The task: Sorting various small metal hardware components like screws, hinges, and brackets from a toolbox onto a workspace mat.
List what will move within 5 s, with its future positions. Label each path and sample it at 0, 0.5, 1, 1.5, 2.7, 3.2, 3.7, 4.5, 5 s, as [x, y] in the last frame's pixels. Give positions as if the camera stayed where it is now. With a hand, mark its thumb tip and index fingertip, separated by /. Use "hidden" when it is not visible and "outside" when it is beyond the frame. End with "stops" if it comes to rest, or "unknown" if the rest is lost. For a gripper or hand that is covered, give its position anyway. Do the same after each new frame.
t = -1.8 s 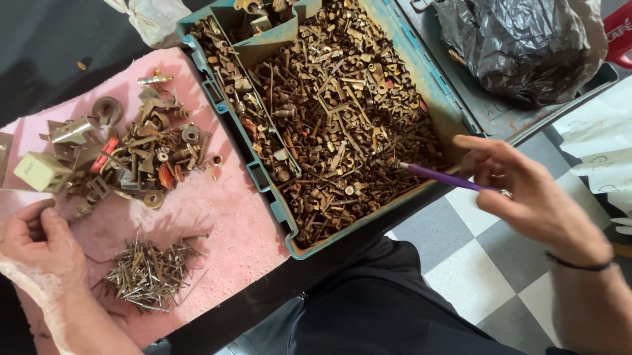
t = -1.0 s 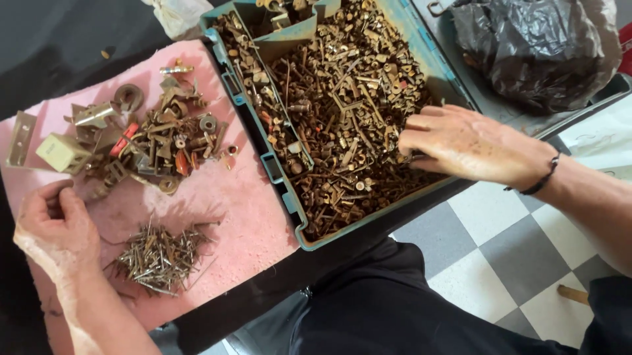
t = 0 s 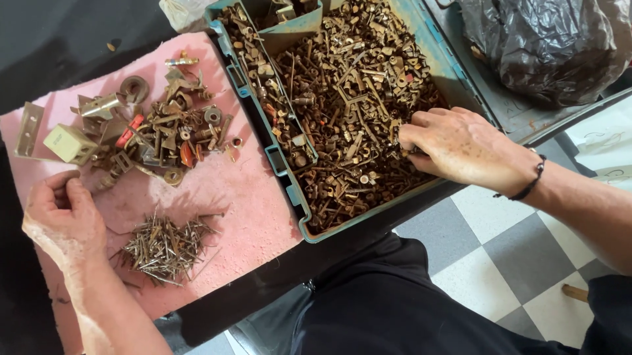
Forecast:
small rusty nail: hidden hidden [416, 131] [213, 137] hidden hidden hidden hidden hidden
left hand: [73, 185]/[75, 174] [72, 186]/[75, 175] [71, 182]/[73, 173] [79, 176]/[79, 168] [65, 179]/[66, 170] [70, 178]/[69, 168] [34, 170]/outside outside outside
right hand: [415, 160]/[415, 153] [410, 163]/[417, 152] [433, 130]/[437, 132] [214, 149]/[223, 141] [184, 238]/[139, 250] [241, 220]/[213, 224] [246, 234]/[223, 227] [238, 233]/[220, 223] [250, 225]/[231, 220]

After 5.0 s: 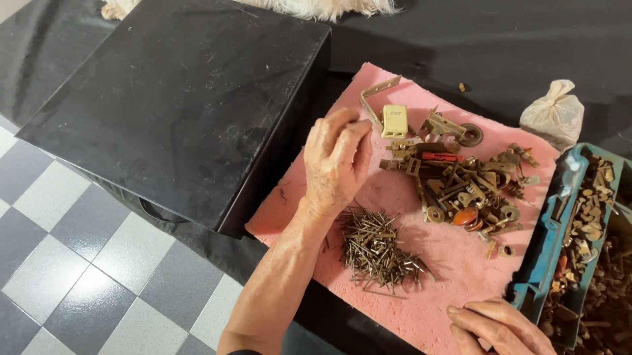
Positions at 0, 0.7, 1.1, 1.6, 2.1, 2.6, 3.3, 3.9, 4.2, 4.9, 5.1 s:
left hand: [364, 127]/[365, 127] [401, 153]/[406, 145] [366, 147]/[374, 142] [367, 144]/[372, 141] [363, 146]/[367, 142] [362, 150]/[367, 148] [369, 149]/[376, 147] stops
right hand: [450, 327]/[444, 306] [450, 322]/[444, 301] [477, 351]/[472, 331] outside outside outside outside outside outside outside outside

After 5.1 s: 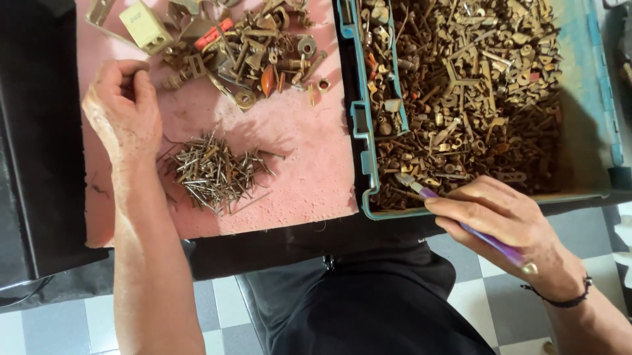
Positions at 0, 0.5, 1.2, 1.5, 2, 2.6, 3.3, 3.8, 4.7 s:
purple-handled craft knife: [464, 221] [390, 220] [134, 251] [131, 234] [227, 225] [434, 207] [521, 134] hidden hidden
long rusty screw: hidden hidden [277, 157] [210, 156] stops
left hand: [138, 79]/[147, 69] [138, 78]/[146, 73] [139, 75]/[144, 70] [137, 76]/[143, 73] [140, 75]/[147, 67] [135, 76]/[143, 66] [129, 78]/[140, 68] [121, 86]/[129, 82] [128, 88]/[132, 78]
right hand: [438, 220]/[430, 203] [445, 192]/[445, 174] [289, 168]/[271, 151] [257, 175]/[223, 146] unknown

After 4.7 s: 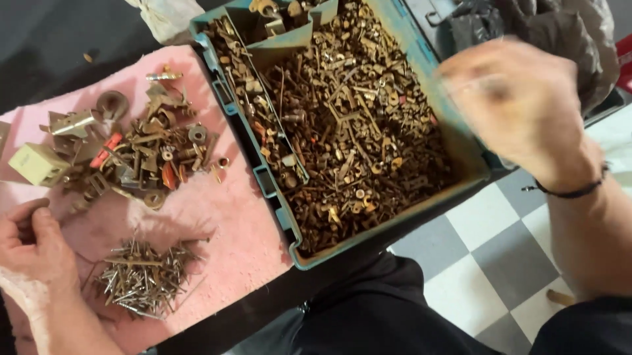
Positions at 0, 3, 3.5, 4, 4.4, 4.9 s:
purple-handled craft knife: [479, 84] hidden hidden [429, 125] [421, 142] [420, 129]
left hand: [40, 215]/[43, 205] outside outside/[106, 178] [287, 270]/[182, 232] [267, 194]/[191, 150] [300, 211]/[289, 195]

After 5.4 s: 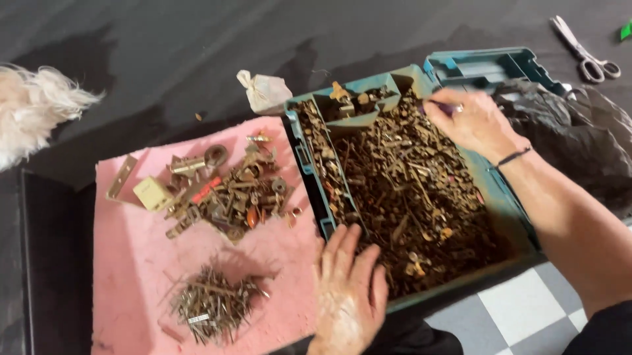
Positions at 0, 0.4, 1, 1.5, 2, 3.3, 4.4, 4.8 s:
purple-handled craft knife: [443, 107] [439, 117] [455, 109] [421, 121] [424, 121] [428, 109] [227, 193] [393, 173]
small rusty metal fitting: hidden hidden hidden hidden hidden [409, 132] [190, 195] hidden
left hand: [382, 266]/[377, 249] [383, 272]/[380, 250] [390, 282]/[381, 251] [388, 281]/[379, 249] [389, 280]/[378, 248] [386, 282]/[377, 257] [382, 290]/[375, 264] [364, 288]/[337, 251]
right hand: [428, 107]/[425, 111] [432, 110]/[427, 118] [444, 99]/[430, 100] [432, 127]/[421, 115] [432, 128]/[426, 119] [414, 124]/[412, 121] [204, 205]/[196, 194] [384, 139]/[364, 149]

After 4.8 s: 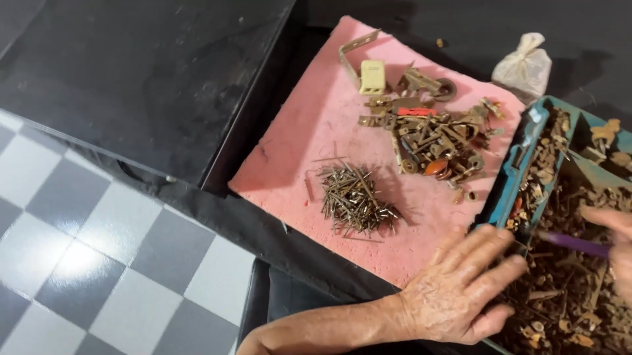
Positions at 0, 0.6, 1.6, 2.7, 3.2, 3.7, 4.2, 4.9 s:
purple-handled craft knife: [578, 245] outside [598, 242] [580, 254] outside outside outside outside
left hand: [509, 307]/[522, 262] [521, 315]/[519, 298] [527, 315]/[523, 296] [521, 315]/[521, 299] [521, 318]/[519, 301] [523, 319]/[522, 303] [523, 316]/[520, 300] [527, 314]/[522, 296]
right hand: [613, 212]/[571, 201] outside [597, 228]/[571, 234] [568, 230]/[564, 237] [613, 334]/[595, 320] outside/[627, 257] outside/[625, 257] outside

